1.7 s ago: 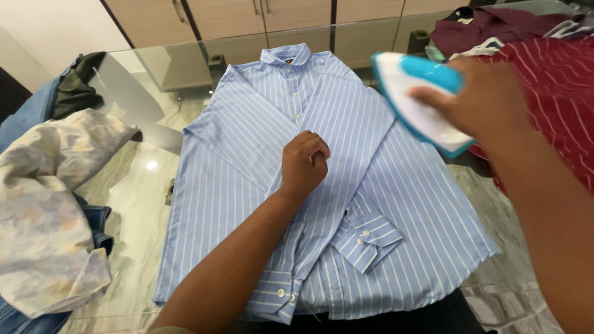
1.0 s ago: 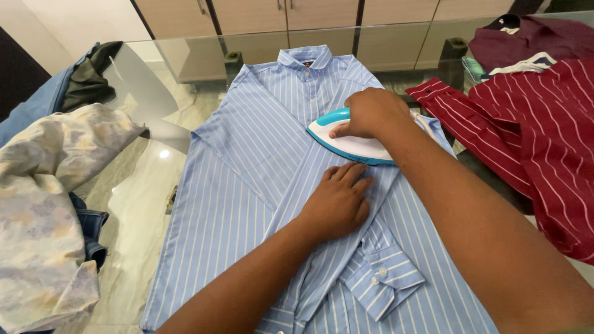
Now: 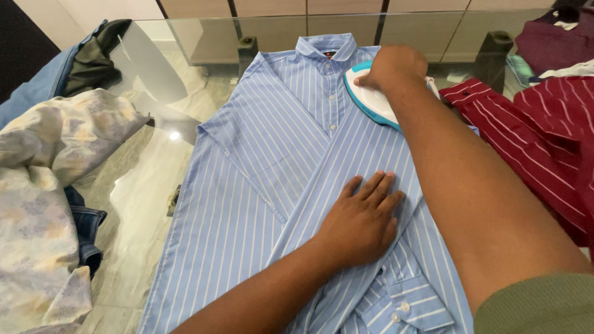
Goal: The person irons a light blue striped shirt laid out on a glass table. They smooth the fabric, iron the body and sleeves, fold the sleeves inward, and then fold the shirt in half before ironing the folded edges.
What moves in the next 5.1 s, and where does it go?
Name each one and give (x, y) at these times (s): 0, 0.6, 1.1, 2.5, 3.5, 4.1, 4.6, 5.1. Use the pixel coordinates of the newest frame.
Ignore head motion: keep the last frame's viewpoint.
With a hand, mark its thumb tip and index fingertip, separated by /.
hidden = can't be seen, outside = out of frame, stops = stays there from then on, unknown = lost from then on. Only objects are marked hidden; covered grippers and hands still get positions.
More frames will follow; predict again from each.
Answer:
white and turquoise iron: (382, 96) (360, 85) (423, 150) (448, 155) (389, 160) (386, 163) (391, 170) (395, 174)
left hand: (391, 222)/(396, 192) (389, 221)/(391, 189) (367, 177)/(361, 158) (369, 187)/(358, 162) (347, 157)/(346, 150) (353, 165)/(354, 156) (364, 177)/(364, 160) (361, 178)/(362, 158)
right hand: (356, 85)/(387, 70) (332, 78)/(363, 61) (389, 137)/(427, 116) (410, 138)/(441, 121) (378, 126)/(381, 131) (377, 129)/(386, 138) (378, 139)/(385, 147) (381, 144)/(379, 145)

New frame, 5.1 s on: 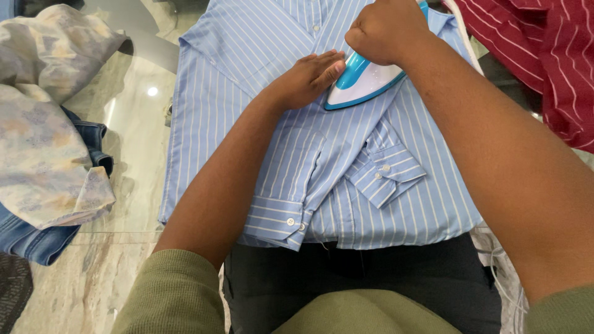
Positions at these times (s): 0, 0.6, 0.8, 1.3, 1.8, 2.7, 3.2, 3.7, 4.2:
white and turquoise iron: (371, 67) (376, 83) (379, 88) (353, 97) (351, 101) (356, 119) (390, 44) (387, 20) (379, 6)
left hand: (339, 66)/(341, 56) (340, 69)/(343, 57) (340, 67)/(342, 55) (328, 46)/(343, 66) (329, 52)/(339, 73) (323, 43)/(333, 47) (350, 49)/(337, 40) (376, 108)/(377, 81) (376, 108)/(375, 79)
right hand: (357, 34)/(357, 39) (365, 51)/(366, 52) (371, 54)/(374, 59) (339, 67)/(354, 72) (337, 71)/(353, 78) (342, 91)/(360, 98) (360, 50)/(380, 26) (358, 29)/(394, 6) (360, 10)/outside

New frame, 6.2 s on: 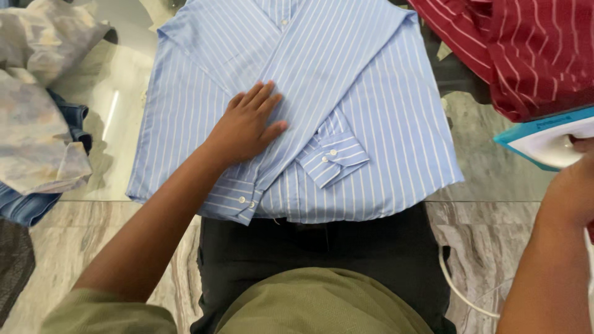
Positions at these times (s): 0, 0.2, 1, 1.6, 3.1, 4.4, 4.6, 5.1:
white and turquoise iron: (557, 141) (492, 123) stops
light blue striped shirt: (290, 83) (290, 83) (293, 95) (299, 111) (262, 42) (294, 59) (289, 62) (289, 62)
left hand: (282, 124)/(276, 95) (219, 179)/(209, 153) (198, 193)/(203, 189) (209, 199)/(211, 185) outside outside outside outside

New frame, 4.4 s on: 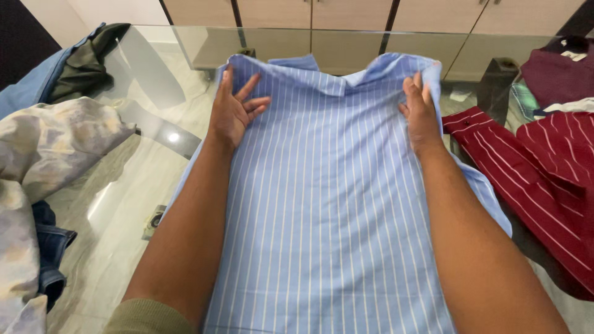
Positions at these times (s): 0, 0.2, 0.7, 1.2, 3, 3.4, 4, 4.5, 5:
left hand: (234, 82)/(235, 78) (261, 92)/(243, 74) (285, 110)/(269, 92) (321, 93)/(323, 79) (283, 191)/(264, 164) (277, 206)/(250, 171) (259, 238)/(245, 205) (269, 244)/(257, 215) outside
right hand: (406, 84)/(426, 71) (396, 94)/(421, 72) (379, 116)/(399, 99) (362, 108)/(382, 92) (365, 112)/(367, 117) (310, 218)/(318, 190) outside outside outside

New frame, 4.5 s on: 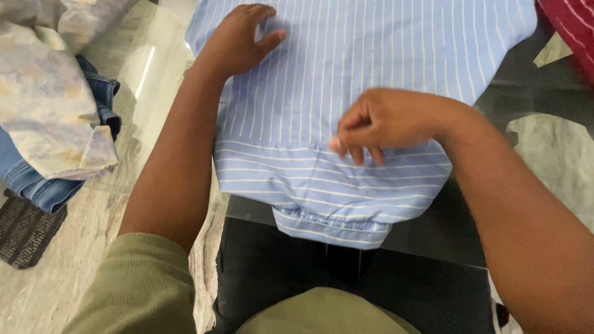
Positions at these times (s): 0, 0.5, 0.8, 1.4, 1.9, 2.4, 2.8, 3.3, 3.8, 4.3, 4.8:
white and turquoise iron: outside outside outside outside outside (521, 120) (382, 145) (382, 119) (400, 77) (448, 34) (450, 13)
left hand: (284, 36)/(272, 12) (313, 138)/(304, 94) (310, 147)/(284, 110) (289, 149)/(252, 123) (285, 162)/(265, 143) (328, 179)/(293, 132) (368, 176)/(326, 117) (396, 197)/(350, 139) (395, 197)/(365, 148) (392, 199)/(365, 147) (468, 114)/(467, 102)
right hand: (329, 142)/(348, 155) (318, 102)/(320, 94) (350, 157)/(367, 113) (497, 184)/(516, 154) outside (542, 139)/outside (349, 152)/(385, 115) (353, 125)/(398, 92) (370, 78)/(418, 43) (420, 25)/outside (421, 8)/outside

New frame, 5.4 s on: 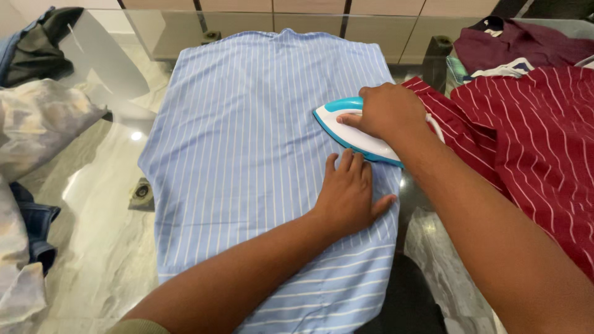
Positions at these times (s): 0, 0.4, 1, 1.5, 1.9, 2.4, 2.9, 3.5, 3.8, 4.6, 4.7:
white and turquoise iron: (362, 130) (356, 87) (360, 51) (303, 77) (298, 56) (321, 22) (278, 108) (279, 115) (283, 109) (279, 56) (277, 54)
left hand: (392, 202)/(365, 169) (388, 196)/(373, 158) (382, 200)/(370, 160) (387, 206)/(376, 164) (383, 213)/(379, 171) (382, 209)/(380, 176) (391, 208)/(381, 169) (346, 204)/(342, 175) (319, 199)/(319, 164) (320, 188)/(311, 145) (318, 187)/(309, 144)
right hand: (339, 122)/(368, 101) (335, 78)/(362, 65) (341, 39)/(370, 31) (284, 68)/(303, 43) (279, 47)/(304, 36) (303, 19)/(327, 8) (260, 110)/(277, 81) (258, 117)/(279, 91) (259, 105)/(285, 88) (257, 46)/(281, 39) (254, 41)/(279, 33)

